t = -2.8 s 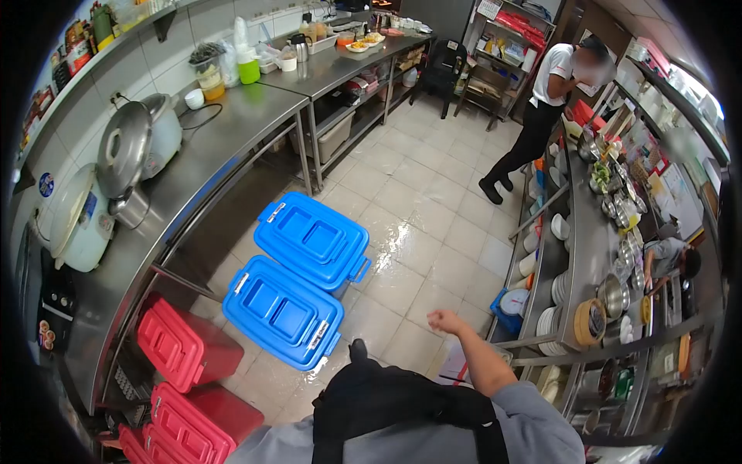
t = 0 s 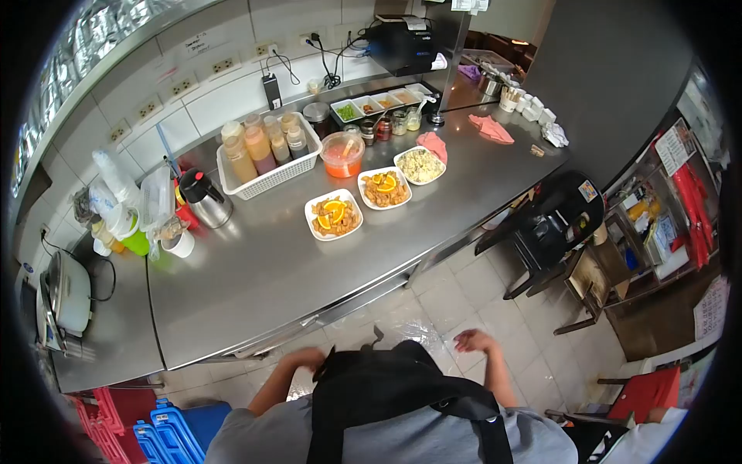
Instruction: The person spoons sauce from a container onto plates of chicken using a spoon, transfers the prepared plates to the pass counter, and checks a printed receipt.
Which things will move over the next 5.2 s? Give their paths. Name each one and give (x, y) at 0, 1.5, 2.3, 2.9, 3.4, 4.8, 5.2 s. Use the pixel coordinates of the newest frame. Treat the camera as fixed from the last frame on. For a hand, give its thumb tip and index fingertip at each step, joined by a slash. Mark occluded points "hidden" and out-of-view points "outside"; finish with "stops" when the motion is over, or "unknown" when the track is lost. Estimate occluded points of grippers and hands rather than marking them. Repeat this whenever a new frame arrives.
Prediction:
white plate of chicken with orange slices: (334, 216) (335, 214) (351, 252) (342, 262) (350, 265) (322, 235) (320, 218)
crumpled pink cloth: (432, 145) (456, 183) (393, 257) (366, 230) (349, 229) (418, 228) (489, 157)
left hand: (319, 369)/(317, 369) (318, 232)/(314, 234) (339, 280)/(338, 277) (329, 296)/(324, 296) (333, 296)/(328, 295) (312, 260)/(316, 266) (311, 240)/(315, 245)
right hand: (461, 343)/(455, 341) (456, 196)/(454, 182) (360, 238)/(354, 256) (350, 223)/(346, 234) (342, 231)/(348, 233) (432, 232)/(420, 230) (491, 153)/(486, 150)

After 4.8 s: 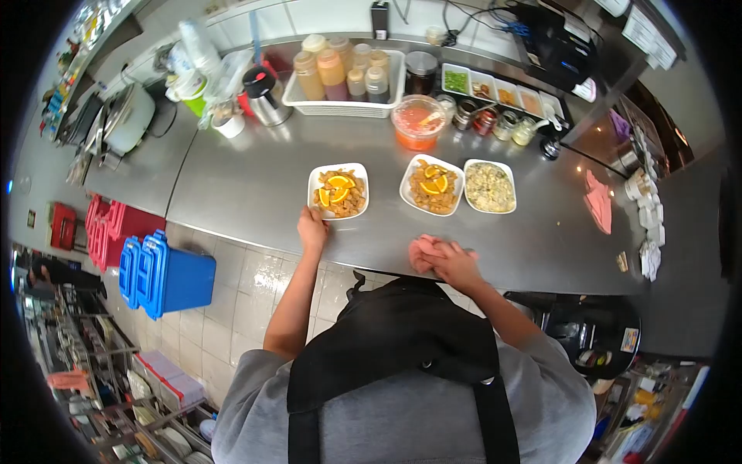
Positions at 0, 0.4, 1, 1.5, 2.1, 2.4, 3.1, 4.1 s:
white plate of chicken with orange slices: (339, 191) (348, 174) stops
white plate of chicken with orange slices: (432, 186) (432, 186) (432, 186) (431, 185) (411, 194) (416, 199) stops
crumpled pink cloth: (425, 253) (566, 234) (529, 307) (456, 243) (465, 242) stops
round clear plastic lid: (419, 115) (419, 115) (419, 115) (419, 115) (419, 115) (420, 115) (423, 129) (333, 123)
left hand: (314, 208)/(317, 215) (325, 189)/(329, 195) (395, 205)/(394, 202) (413, 202)/(410, 203) (390, 212)/(387, 208) (393, 212)/(388, 213) (390, 181)/(388, 172) (313, 154)/(313, 150)
right hand: (438, 265)/(427, 255) (573, 231)/(571, 223) (536, 310)/(524, 311) (459, 234)/(453, 230) (466, 225)/(465, 220) (441, 140)/(438, 134) (432, 150)/(424, 141) (423, 147)/(422, 137)

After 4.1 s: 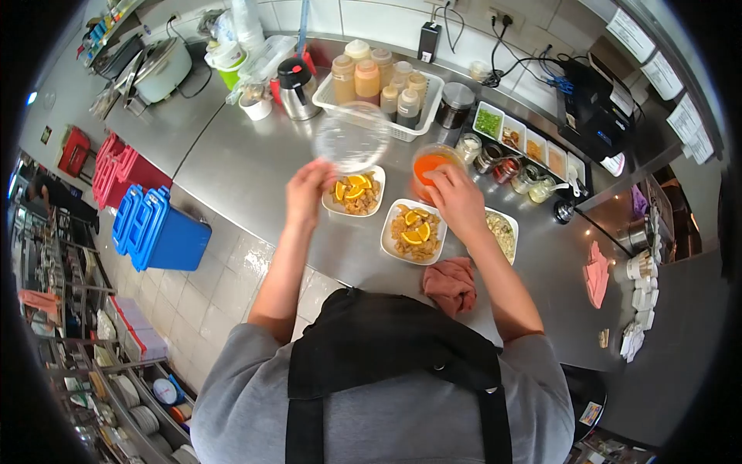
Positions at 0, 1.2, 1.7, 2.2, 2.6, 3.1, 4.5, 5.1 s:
round clear plastic lid: (351, 137) (274, 197) (316, 208) (296, 227) (301, 223) stops
yellow plastic spoon: hidden (443, 166) (448, 178) (455, 177) (438, 168) (465, 175) (444, 191) (429, 232)
left hand: (322, 166)/(323, 161) (259, 229)/(262, 226) (293, 230)/(294, 226) (278, 243)/(275, 242) (334, 207)/(330, 194) (420, 170)/(417, 177) (405, 173)/(399, 177) (401, 167)/(396, 175)
right hand: (430, 189)/(432, 178) (459, 169)/(462, 163) (461, 180)/(463, 177) (469, 173)/(471, 172) (447, 172)/(449, 171) (482, 179)/(484, 177) (476, 202)/(472, 201) (461, 235)/(457, 235)

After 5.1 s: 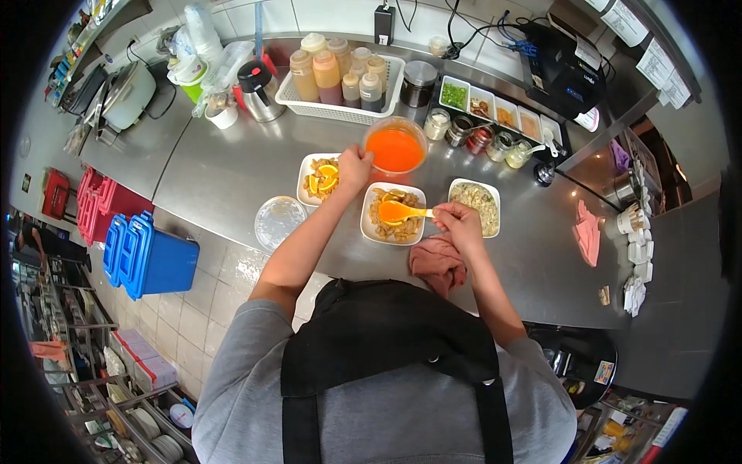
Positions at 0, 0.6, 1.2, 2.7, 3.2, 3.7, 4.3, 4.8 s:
clear tub of orange sauce: (395, 147) (402, 143) (407, 143) (422, 147) (412, 146) (390, 148) stops
yellow plastic spoon: (405, 211) (427, 215) (434, 181) (438, 162) (425, 152) (400, 196) (393, 207) (406, 216)
left hand: (369, 152)/(365, 160) (373, 148)/(369, 156) (378, 151)/(372, 157) (389, 151)/(382, 159) (384, 152)/(378, 161) (363, 156)/(360, 164) stops
right hand: (438, 210)/(435, 210) (458, 222)/(460, 219) (473, 195)/(468, 194) (453, 165)/(455, 164) (456, 163)/(453, 162) (436, 198)/(432, 199) (420, 210)/(420, 208) (442, 218)/(439, 215)

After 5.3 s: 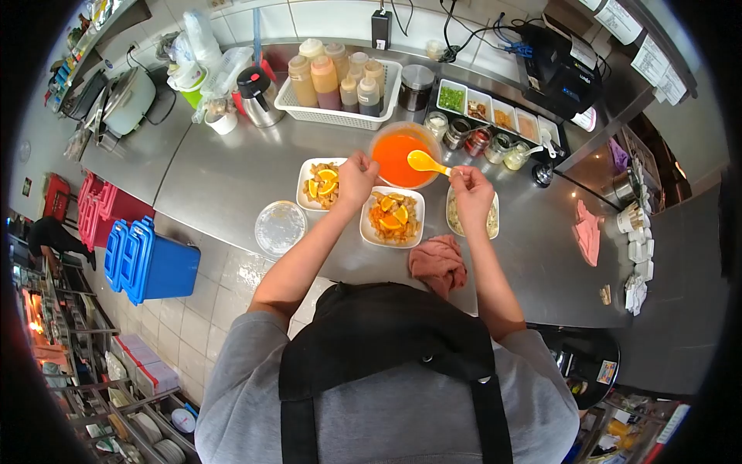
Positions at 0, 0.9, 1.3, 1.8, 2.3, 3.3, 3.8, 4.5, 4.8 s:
clear tub of orange sauce: (405, 155) (397, 148) (393, 146) (390, 147) (397, 154) (394, 146) (384, 139) stops
yellow plastic spoon: (429, 164) (423, 197) (427, 200) (414, 200) (421, 162) (407, 167) (397, 195) (390, 206) (394, 224)
left hand: (375, 162)/(370, 169) (370, 159)/(365, 166) (364, 158)/(360, 166) (359, 158)/(355, 164) (367, 163)/(363, 171) (366, 155)/(362, 162) (356, 150)/(352, 158) stops
right hand: (456, 170)/(455, 169) (459, 200)/(456, 199) (458, 202)/(456, 201) (442, 205)/(443, 201) (453, 169)/(450, 168) (443, 174)/(439, 173) (424, 193)/(422, 195) (416, 204)/(416, 204) (419, 224)/(421, 222)

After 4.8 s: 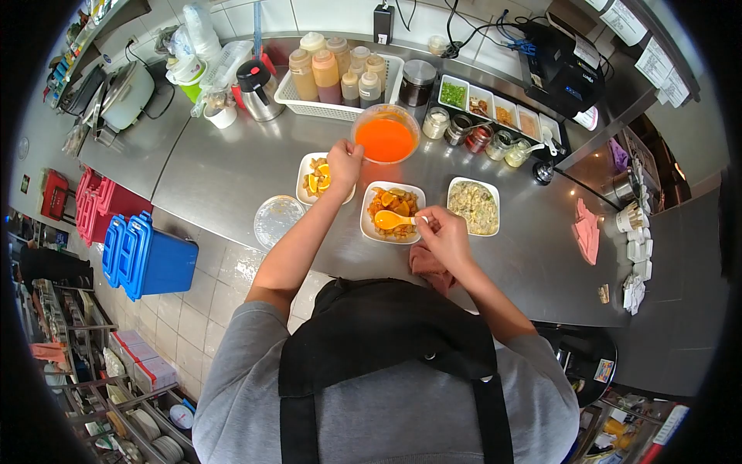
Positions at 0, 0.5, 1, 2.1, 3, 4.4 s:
clear tub of orange sauce: (386, 135) (396, 142) (416, 155) (402, 150) (401, 152) (391, 147)
yellow plastic spoon: (395, 219) (426, 195) (423, 171) (431, 223) (426, 201) (404, 220)
left hand: (358, 145)/(353, 155) (366, 151)/(361, 159) (385, 161)/(379, 168) (370, 156)/(365, 163) (371, 160)/(366, 167) (359, 156)/(355, 163)
right hand: (421, 220)/(422, 217) (467, 201)/(463, 199) (455, 175)/(452, 173) (462, 221)/(460, 221) (467, 203)/(463, 201) (433, 219)/(433, 217)

